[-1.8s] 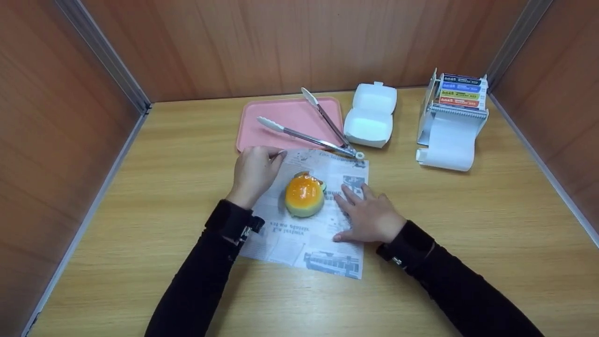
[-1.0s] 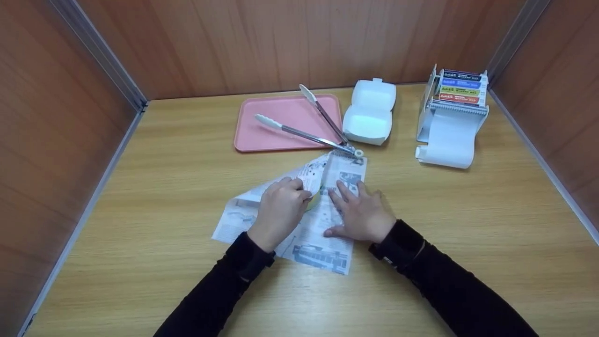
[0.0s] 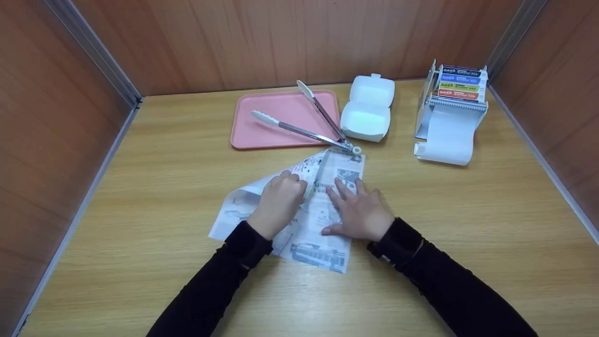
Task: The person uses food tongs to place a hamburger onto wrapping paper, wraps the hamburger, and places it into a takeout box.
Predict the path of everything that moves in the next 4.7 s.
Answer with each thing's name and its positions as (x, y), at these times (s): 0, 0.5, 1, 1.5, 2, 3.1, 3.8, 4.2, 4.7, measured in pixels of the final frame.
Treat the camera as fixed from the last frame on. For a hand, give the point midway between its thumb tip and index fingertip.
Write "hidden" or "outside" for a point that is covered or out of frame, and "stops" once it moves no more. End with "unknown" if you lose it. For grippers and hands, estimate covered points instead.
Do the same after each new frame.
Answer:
left hand: (300, 195) (295, 184) (296, 185) (298, 187) (298, 187) (307, 210) unknown
right hand: (320, 209) (319, 210) (319, 210) (322, 240) (324, 247) (311, 233) (305, 188) (301, 181) (303, 182)

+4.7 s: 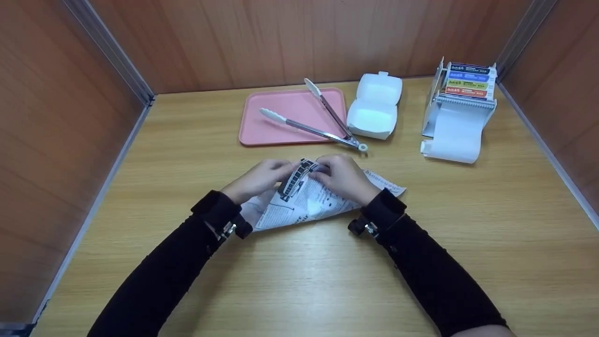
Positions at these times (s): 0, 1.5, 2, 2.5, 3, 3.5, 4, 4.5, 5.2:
newsprint-patterned wrapping paper: (314, 198) (319, 201) (320, 201) (321, 194) (319, 194) (318, 193) (318, 187) stops
left hand: (294, 174) (324, 203) (324, 197) (317, 197) (317, 193) (316, 194) (315, 186) stops
right hand: (309, 178) (314, 181) (315, 172) (361, 167) (374, 188) (380, 183) (366, 172) (365, 169) (364, 162)

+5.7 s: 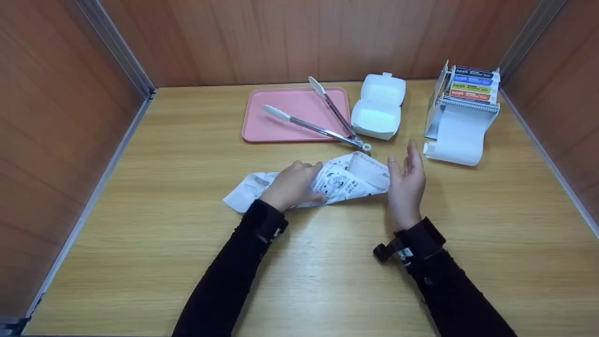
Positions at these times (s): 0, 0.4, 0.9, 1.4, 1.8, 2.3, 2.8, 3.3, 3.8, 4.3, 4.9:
newsprint-patterned wrapping paper: (324, 183) (324, 185) (325, 185) (326, 184) (326, 185) (326, 184) (325, 183) (320, 183) (310, 182) (299, 180) (301, 183)
left hand: (321, 183) (321, 183) (321, 183) (321, 183) (320, 183) (320, 183) (321, 183) (321, 183) (316, 184) (296, 168) (299, 178)

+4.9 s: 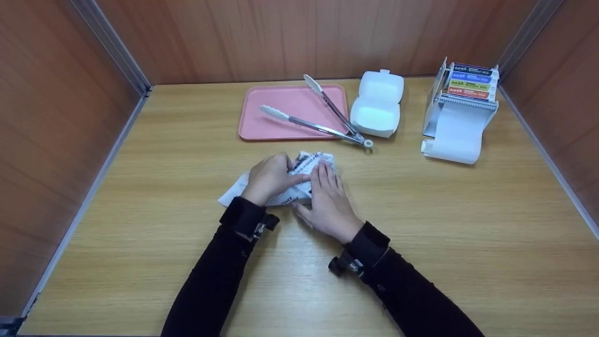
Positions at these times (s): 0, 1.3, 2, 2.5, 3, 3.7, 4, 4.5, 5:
left hand: (296, 177) (313, 184) (309, 189) (309, 189) (308, 187) (312, 178) (306, 172) (280, 165) (236, 182)
right hand: (299, 185) (311, 181) (322, 158) (328, 155) (329, 156) (321, 179) (310, 177) (305, 180) (305, 180)

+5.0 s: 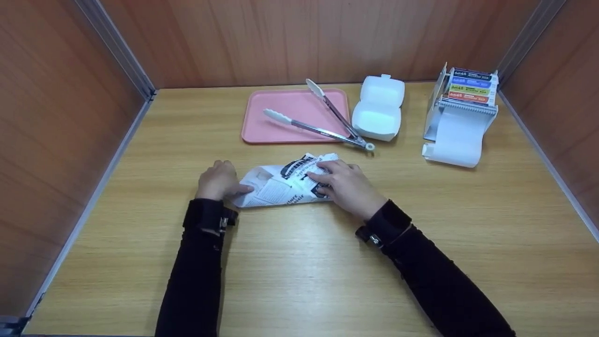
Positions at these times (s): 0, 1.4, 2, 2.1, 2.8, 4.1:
newsprint-patterned wrapping paper: (292, 183) (290, 173) (290, 170) (291, 171) (294, 169) (297, 167)
left hand: (239, 184) (245, 160) (253, 160) (256, 160) (264, 154) (283, 164)

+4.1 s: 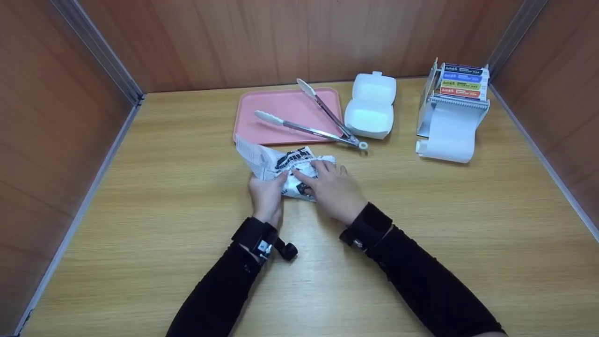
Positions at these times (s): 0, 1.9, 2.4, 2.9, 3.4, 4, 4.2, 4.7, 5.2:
newsprint-patterned wrapping paper: (290, 169) (313, 176) (315, 176) (312, 177) (311, 176) (307, 176) (305, 175) (306, 175) (310, 176)
left hand: (276, 166) (302, 178) (307, 169) stops
right hand: (293, 180) (331, 163) (327, 168) (327, 168) (326, 165) (307, 175) (307, 175) (308, 176) (321, 161)

